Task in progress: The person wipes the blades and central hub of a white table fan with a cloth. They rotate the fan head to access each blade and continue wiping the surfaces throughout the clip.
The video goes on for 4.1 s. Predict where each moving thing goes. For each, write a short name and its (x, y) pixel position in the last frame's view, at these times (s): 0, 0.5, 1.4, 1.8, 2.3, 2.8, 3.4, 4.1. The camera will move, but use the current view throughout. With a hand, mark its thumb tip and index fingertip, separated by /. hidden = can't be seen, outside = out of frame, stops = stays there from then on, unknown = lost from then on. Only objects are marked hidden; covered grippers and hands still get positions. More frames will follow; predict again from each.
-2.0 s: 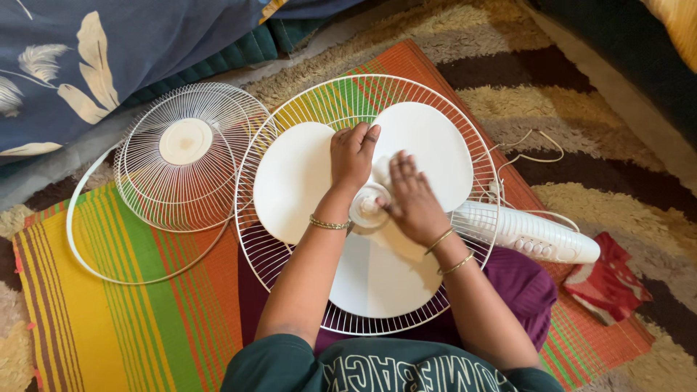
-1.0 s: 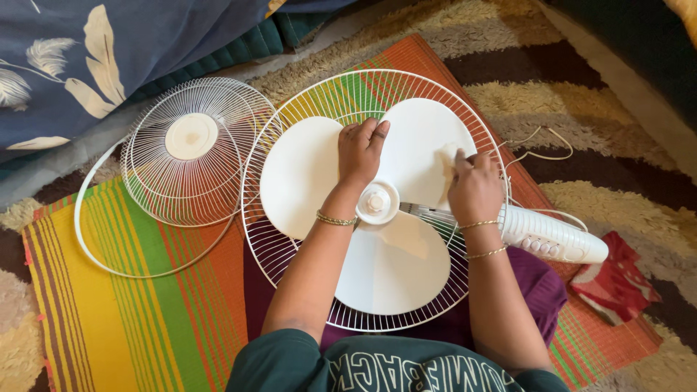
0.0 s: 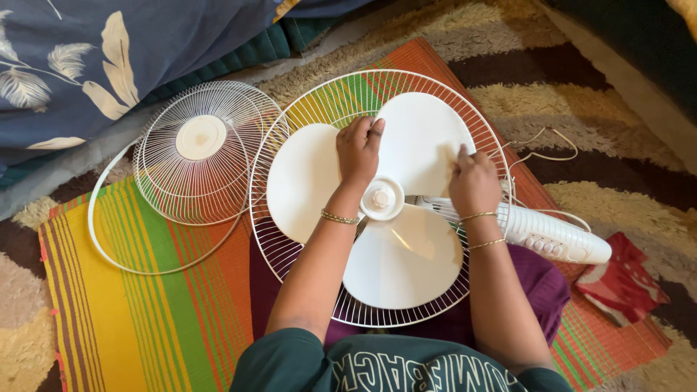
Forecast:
small white cloth: (454, 159) (462, 142) (393, 200) (382, 203) (390, 190) (386, 191) (397, 185) (391, 172)
left hand: (382, 122)/(376, 126) (360, 139)/(337, 118) (369, 144)/(346, 114) (358, 145)/(344, 114) (358, 150)/(346, 120) stops
right hand: (456, 164)/(456, 149) (459, 155)/(462, 146) (405, 215)/(407, 214) (375, 220)/(372, 206) (399, 193)/(402, 182) (381, 208)/(383, 203) (406, 205)/(410, 203) (401, 189)/(396, 171)

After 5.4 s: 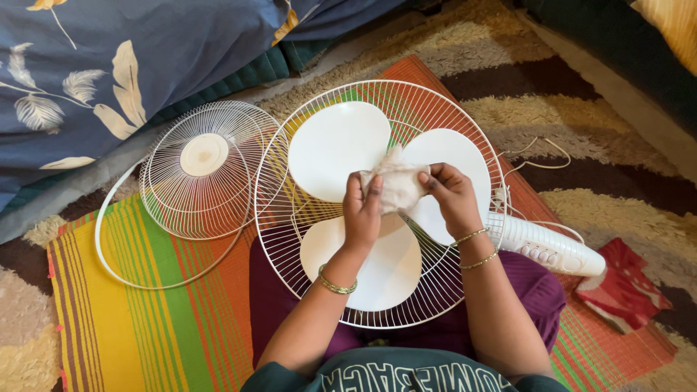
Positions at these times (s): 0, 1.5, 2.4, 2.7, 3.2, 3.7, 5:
small white cloth: (396, 183) (419, 203) (408, 188) (409, 184) (396, 186) (390, 169) (400, 185)
left hand: (379, 181)/(379, 182) (402, 192)/(412, 196) (386, 181)/(396, 179) (400, 187)/(399, 169) (383, 177)/(383, 165) (390, 181)/(380, 154) (411, 194)/(384, 160)
right hand: (422, 175)/(419, 175) (426, 170)/(423, 171) (401, 201)/(407, 188) (403, 202)/(408, 195) (434, 186)/(435, 180) (450, 168)/(448, 171) (423, 189)/(427, 174)

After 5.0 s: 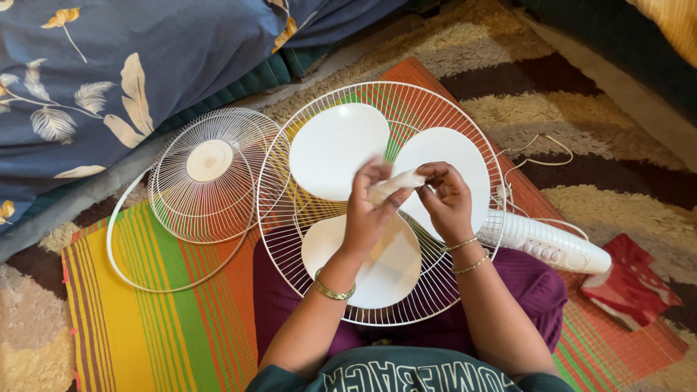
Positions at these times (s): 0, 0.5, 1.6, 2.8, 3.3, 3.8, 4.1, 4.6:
small white cloth: (395, 185) (389, 185) (409, 189) (397, 183) (398, 203) (396, 196) (390, 189) (427, 181)
left hand: (405, 193)/(378, 160) (395, 187)/(386, 172) (408, 196)/(401, 182) (409, 204)/(382, 174) (404, 216)/(381, 162) (396, 220)/(392, 149) (395, 209)/(400, 148) (402, 217)/(396, 187)
right hand: (419, 188)/(422, 173) (403, 192)/(403, 169) (419, 176)/(413, 180) (408, 184)/(403, 173) (407, 211)/(405, 209) (409, 195)/(411, 192) (391, 183)/(394, 180) (432, 180)/(437, 175)

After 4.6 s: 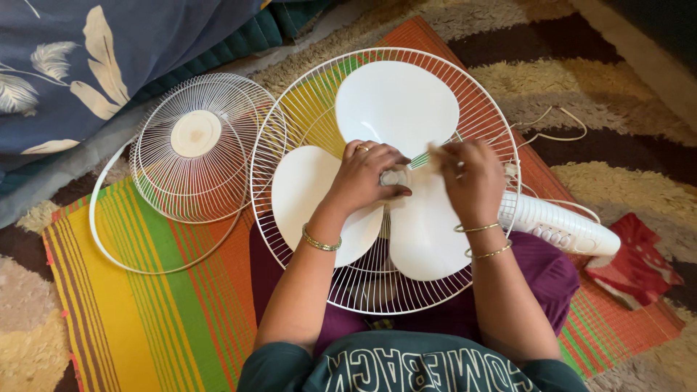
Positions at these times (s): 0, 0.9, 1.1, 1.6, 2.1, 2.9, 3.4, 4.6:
small white cloth: (438, 158) (440, 135) (412, 151) (426, 146) (470, 128) (406, 153) (461, 130) (485, 123)
left hand: (410, 196)/(404, 163) (412, 175)/(398, 154) (409, 174)/(397, 154) (408, 171)/(397, 154) stops
right hand: (444, 157)/(450, 151) (441, 153)/(437, 140) (418, 165)/(415, 155) (427, 165)/(422, 152) (469, 137)/(474, 127) (418, 167)/(409, 147) (461, 147)/(460, 125) (476, 140)/(484, 115)

